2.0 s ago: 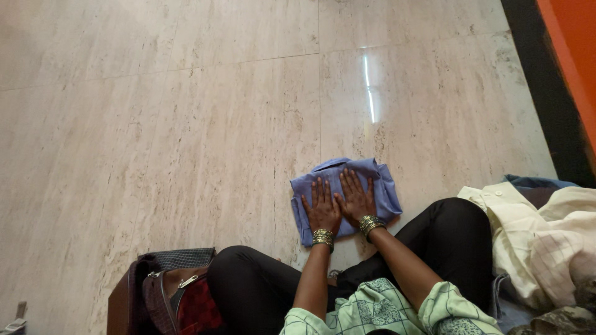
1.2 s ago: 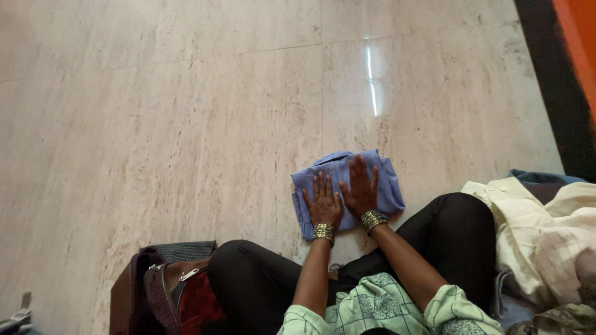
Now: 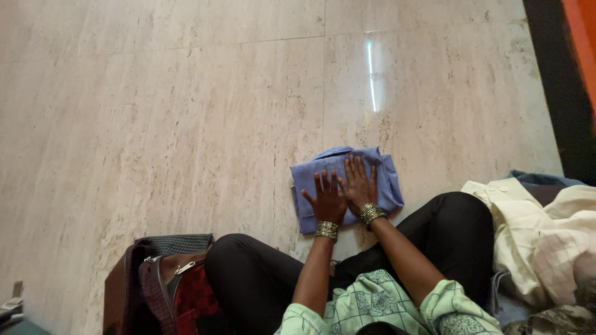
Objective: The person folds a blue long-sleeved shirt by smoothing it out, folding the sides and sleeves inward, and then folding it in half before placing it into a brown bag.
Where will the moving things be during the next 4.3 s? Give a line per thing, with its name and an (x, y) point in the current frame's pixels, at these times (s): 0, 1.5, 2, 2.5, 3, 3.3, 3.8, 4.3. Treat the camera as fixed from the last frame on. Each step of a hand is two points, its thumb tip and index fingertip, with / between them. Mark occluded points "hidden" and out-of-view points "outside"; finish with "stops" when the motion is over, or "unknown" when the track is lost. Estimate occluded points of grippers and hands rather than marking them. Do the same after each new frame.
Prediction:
blue long-sleeved shirt: (346, 188) (353, 196) (370, 169) (342, 183) (333, 194) (338, 191) (337, 194) (335, 195)
left hand: (338, 188)/(330, 169) (314, 200)/(303, 194) (367, 183)/(362, 175) (335, 221)/(330, 222) (354, 228)/(360, 229) (329, 211)/(327, 191) (344, 211)/(330, 185) (337, 200)/(318, 181)
right hand: (340, 179)/(348, 158) (377, 191)/(377, 189) (345, 191)/(351, 174) (303, 208)/(316, 186) (356, 195)/(359, 176) (343, 202)/(344, 182) (343, 199)/(347, 179) (340, 201)/(348, 175)

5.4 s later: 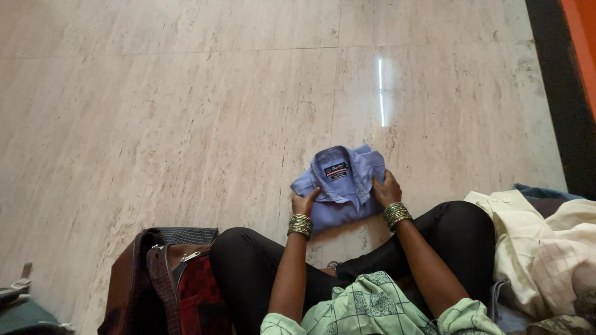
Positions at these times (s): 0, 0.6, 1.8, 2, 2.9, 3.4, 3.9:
blue long-sleeved shirt: (342, 189) (344, 192) (227, 235) (157, 281) (264, 280) (278, 269) (274, 284)
brown bag with red checkered panels: (166, 284) (166, 284) (166, 284) (166, 284) (166, 284) (166, 284) (235, 303)
left hand: (318, 189)/(304, 188) (325, 189)/(316, 183) (213, 287)/(198, 282) outside (256, 310)/(250, 308) (261, 298)/(243, 298) (179, 291)/(184, 282)
right hand: (373, 175)/(383, 169) (361, 178)/(360, 181) (263, 207)/(257, 205) (199, 241)/(180, 224) (260, 246)/(252, 236) (255, 233)/(245, 225) (281, 270)/(254, 258)

